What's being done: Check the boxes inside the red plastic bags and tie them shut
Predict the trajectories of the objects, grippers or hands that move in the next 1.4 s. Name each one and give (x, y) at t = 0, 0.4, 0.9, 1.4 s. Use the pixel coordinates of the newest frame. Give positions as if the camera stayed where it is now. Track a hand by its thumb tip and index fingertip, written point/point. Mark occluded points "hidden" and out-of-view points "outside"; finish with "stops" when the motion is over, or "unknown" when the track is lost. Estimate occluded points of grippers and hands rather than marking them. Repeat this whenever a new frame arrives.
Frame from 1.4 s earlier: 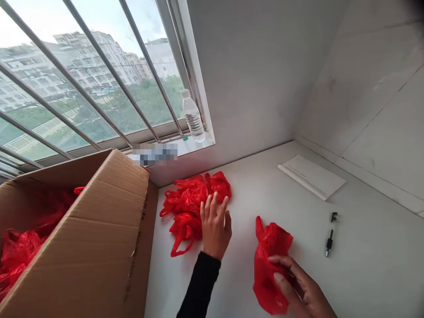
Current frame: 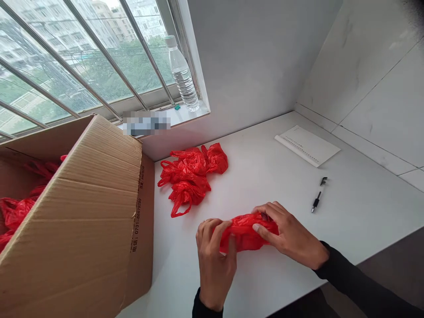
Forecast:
red plastic bag with small boxes: (246, 231) (237, 235) (232, 240) (230, 243)
left hand: (229, 235)/(229, 225) (207, 235)/(204, 228) (197, 239)/(199, 249) (225, 249)/(208, 247)
right hand: (258, 223)/(255, 218) (273, 211)/(272, 215) (281, 212)/(275, 213) (251, 240)/(241, 231)

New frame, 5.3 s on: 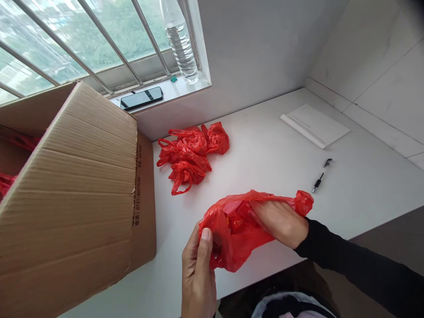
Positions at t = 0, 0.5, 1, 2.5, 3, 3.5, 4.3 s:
left hand: (209, 229)/(216, 231) (206, 232)/(210, 230) (201, 235)/(202, 226) (208, 234)/(209, 225) (208, 233)/(214, 230) (209, 231)/(213, 229) (204, 237)/(201, 224)

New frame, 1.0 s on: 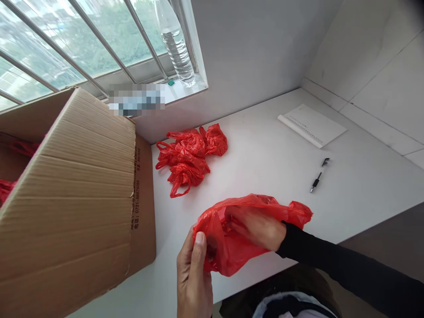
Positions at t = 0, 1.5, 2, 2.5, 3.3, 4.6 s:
left hand: (199, 238)/(201, 229) (206, 236)/(208, 228) (206, 235)/(212, 233) (207, 233)/(212, 232) (203, 240)/(199, 227) (203, 241)/(200, 227)

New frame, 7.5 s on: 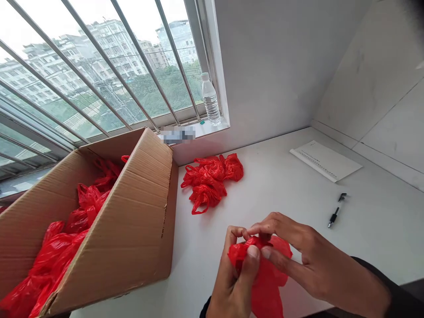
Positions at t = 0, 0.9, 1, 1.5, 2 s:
red plastic bag with small boxes: (265, 269) (254, 270) (255, 269) (258, 268) (258, 264)
left hand: (256, 243)/(255, 241) (251, 266)/(251, 256) (248, 257)/(252, 247) (242, 253)/(250, 246) (243, 253)/(246, 227)
right hand: (264, 248)/(250, 239) (256, 266)/(242, 245) (254, 263)/(243, 242) (253, 240)/(253, 249) (256, 230)/(260, 243)

